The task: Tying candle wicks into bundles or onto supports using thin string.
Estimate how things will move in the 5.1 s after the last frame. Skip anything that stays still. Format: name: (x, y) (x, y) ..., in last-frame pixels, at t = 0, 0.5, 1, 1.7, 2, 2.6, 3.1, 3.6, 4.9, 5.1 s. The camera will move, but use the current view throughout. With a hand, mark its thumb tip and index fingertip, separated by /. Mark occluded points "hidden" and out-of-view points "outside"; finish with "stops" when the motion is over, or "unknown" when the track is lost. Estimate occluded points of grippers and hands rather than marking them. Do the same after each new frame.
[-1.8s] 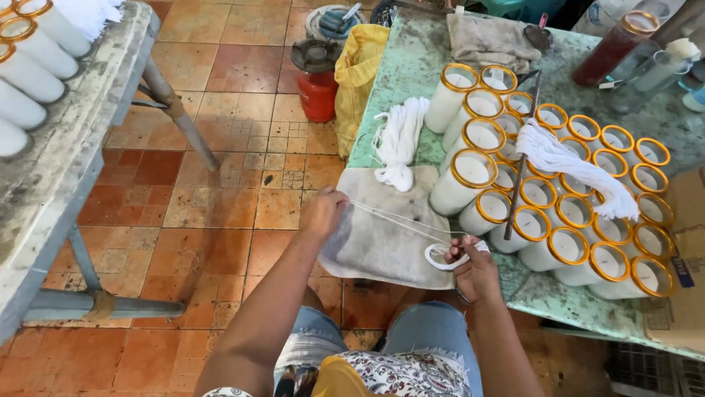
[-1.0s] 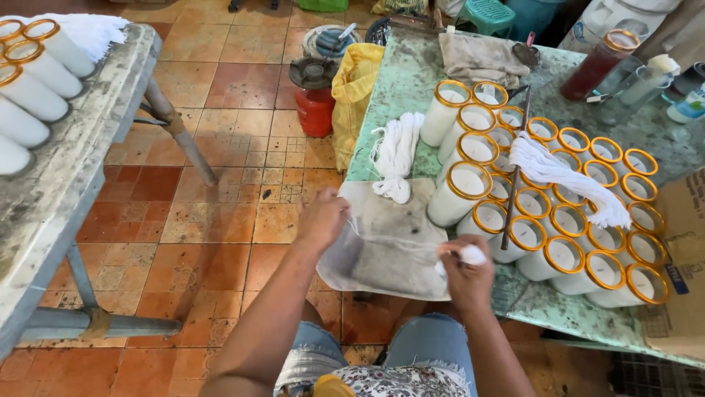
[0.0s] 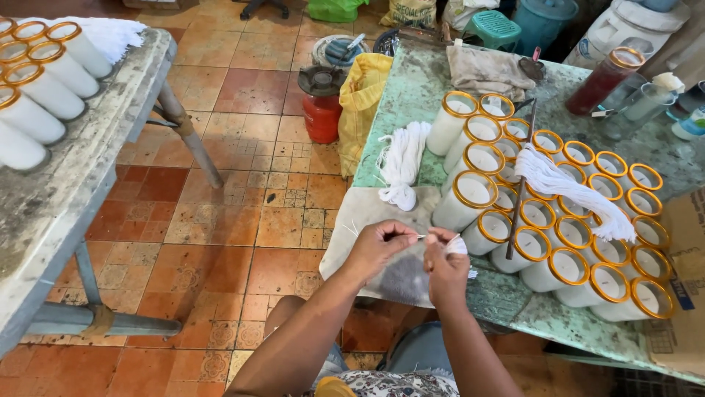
small bunch of looped white wicks: (456, 248) (436, 245) (453, 246) (432, 265) (499, 260) (416, 212) (416, 212) (416, 213) (437, 226) (434, 238)
single white wick string: (421, 236) (405, 233) (422, 230) (430, 243) (452, 244) hidden hidden hidden hidden hidden
single white wick string: hidden hidden hidden hidden hidden hidden hidden hidden (194, 161) (321, 196)
left hand: (418, 239)/(417, 234) (411, 228)/(409, 222) (420, 233)/(419, 228) (423, 232)/(425, 228) (421, 241)/(420, 237) (373, 194)/(372, 189) (386, 186)/(386, 193) (386, 190)/(387, 193) (243, 150)/(249, 152) (385, 222)/(387, 217)
right hand: (431, 239)/(427, 235) (417, 234)/(417, 232) (431, 233)/(433, 232) (439, 250)/(429, 238) (533, 240)/(526, 238) (392, 212)/(408, 186) (394, 214)/(409, 188) (393, 218)/(408, 190) (417, 218)/(424, 203) (402, 244)/(420, 211)

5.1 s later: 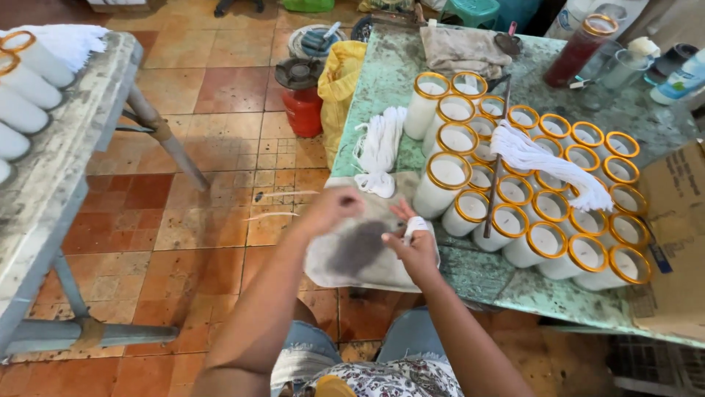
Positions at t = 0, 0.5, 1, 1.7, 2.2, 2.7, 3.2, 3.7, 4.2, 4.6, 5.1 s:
small bunch of looped white wicks: (415, 227) (434, 280) (451, 282) (442, 286) (446, 282) (415, 237) (433, 238) (401, 266) (426, 224) (427, 218) (405, 237)
single white wick string: (295, 195) (402, 232) (405, 235) (397, 226) (388, 222) (373, 231) (394, 234) (400, 250) (397, 217) (398, 210) (401, 217)
left hand: (361, 217)/(364, 211) (373, 215)/(372, 211) (367, 229)/(367, 223) (344, 199)/(349, 202) (333, 191)/(330, 194) (391, 219)/(401, 216) (402, 236)/(398, 236) (410, 249)/(410, 245) (393, 219)/(391, 221) (395, 211)/(394, 206) (402, 215)/(401, 209)
right hand: (384, 236)/(400, 201) (445, 248)/(441, 251) (472, 250)/(468, 248) (449, 255)/(448, 254) (452, 261)/(447, 265) (397, 241)/(394, 238) (406, 237)/(406, 237) (403, 238)/(396, 235) (405, 220)/(403, 224) (400, 214)/(403, 210) (425, 206)/(416, 217)

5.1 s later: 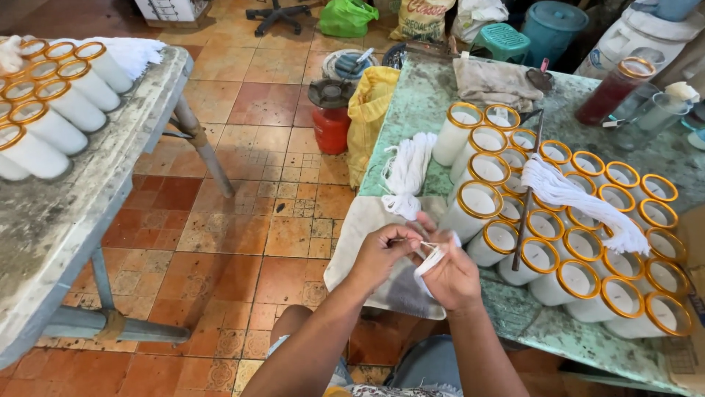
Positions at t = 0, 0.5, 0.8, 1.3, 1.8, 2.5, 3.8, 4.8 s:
small bunch of looped white wicks: (427, 265) (480, 262) (504, 263) (444, 271) (447, 272) (446, 274) (450, 291) (449, 292)
single white wick string: (425, 244) (446, 265) hidden hidden hidden hidden hidden hidden
single white wick string: hidden hidden hidden hidden hidden (352, 197) (411, 245) (418, 256)
left hand: (426, 242)/(425, 236) (427, 267)/(427, 266) (386, 214)/(390, 212) (385, 208)/(381, 204) (384, 206)/(381, 207) (315, 200)/(311, 205) (367, 233)/(369, 227) (367, 244)/(372, 246)
right hand: (450, 236)/(440, 246) (496, 234)/(496, 211) (466, 235)/(476, 222) (401, 215)/(405, 197) (406, 214)/(408, 196) (400, 213)/(405, 193) (469, 262)/(466, 263) (488, 270)/(485, 269)

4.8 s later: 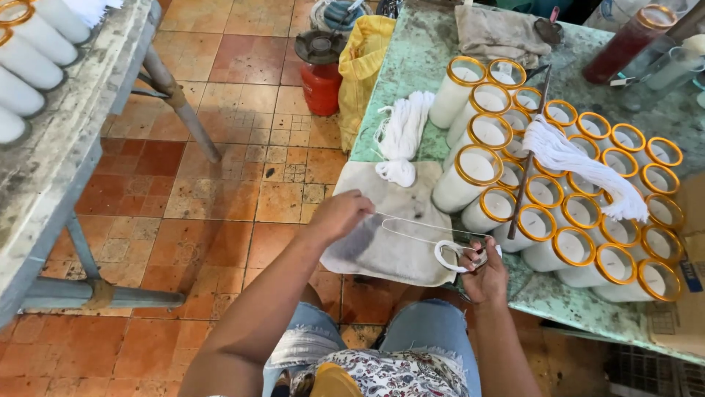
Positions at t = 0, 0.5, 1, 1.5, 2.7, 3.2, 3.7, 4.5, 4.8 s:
small bunch of looped white wicks: (449, 262) (450, 266) (447, 267) (446, 267) (422, 219) (423, 226) (445, 255) (419, 246) (445, 245)
single white wick string: (419, 227) (420, 228) (415, 231) (413, 231) (351, 227) (353, 231) (363, 229) (367, 222) (399, 212)
left hand: (365, 215)/(371, 216) (372, 220)/(367, 219) (366, 212)/(366, 212) (370, 221)/(369, 220) (404, 214)/(413, 207) (400, 218)/(407, 209) (406, 226)/(408, 220) (441, 235)/(441, 231) (413, 204)/(413, 201)
right hand: (491, 240)/(488, 239) (490, 243)/(488, 243) (488, 245)/(487, 244) (490, 244)/(486, 245) (403, 219)/(401, 211) (401, 218)/(398, 218) (405, 218)/(405, 218) (418, 217)/(414, 193) (419, 210)/(416, 212)

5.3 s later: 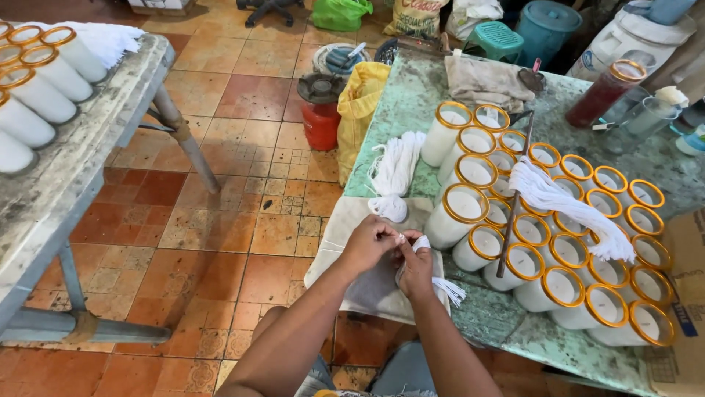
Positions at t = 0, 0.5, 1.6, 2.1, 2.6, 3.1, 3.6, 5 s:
small bunch of looped white wicks: (430, 276) (432, 277) (404, 270) (496, 280) (396, 205) (392, 207) (391, 208) (431, 276)
single white wick string: hidden hidden hidden hidden hidden hidden (368, 207) (352, 245)
left hand: (400, 239)/(398, 237) (394, 240)/(394, 240) (398, 238)/(398, 232) (377, 230)/(381, 233) (363, 205)/(361, 200) (367, 206)/(368, 202) (363, 207)/(361, 208) (419, 271)/(426, 269)
right hand: (402, 236)/(402, 236) (405, 236)/(402, 238) (406, 246)/(407, 256) (557, 261)/(575, 242) (380, 201)/(377, 187) (380, 210)/(377, 189) (383, 209)/(378, 191) (413, 270)/(411, 267)

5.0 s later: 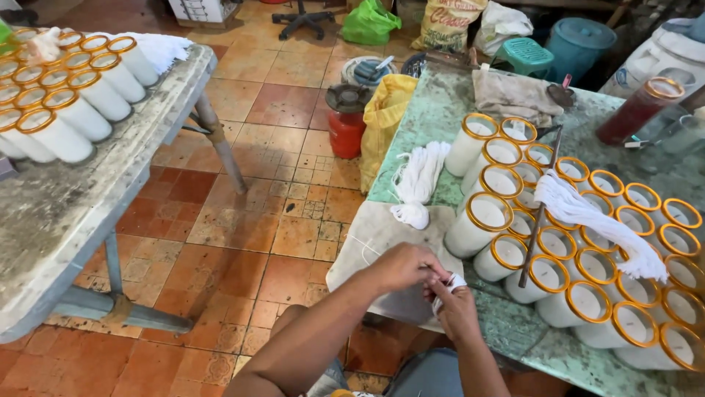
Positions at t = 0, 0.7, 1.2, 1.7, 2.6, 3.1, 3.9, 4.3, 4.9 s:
small bunch of looped white wicks: (449, 287) (474, 322) (470, 321) (477, 321) (451, 285) (416, 315) (448, 271) (433, 279) (520, 297)
single white wick string: (372, 251) (423, 267) (422, 262) (429, 259) (410, 271) (414, 292) (418, 257) (419, 263) (457, 281)
left hand: (438, 280)/(444, 279) (371, 251)/(372, 248) (374, 229)/(375, 232) (381, 232)/(376, 233) (420, 275)/(419, 273) (428, 295)/(425, 296) (416, 260)/(413, 258) (417, 263)/(417, 258) (415, 268)/(418, 263)
right hand: (432, 280)/(429, 277) (491, 284)/(489, 286) (481, 287)/(484, 290) (500, 293)/(495, 294) (424, 276)/(422, 275) (421, 286)/(411, 282) (422, 264)/(423, 259) (450, 256)/(434, 253) (557, 280)/(570, 255)

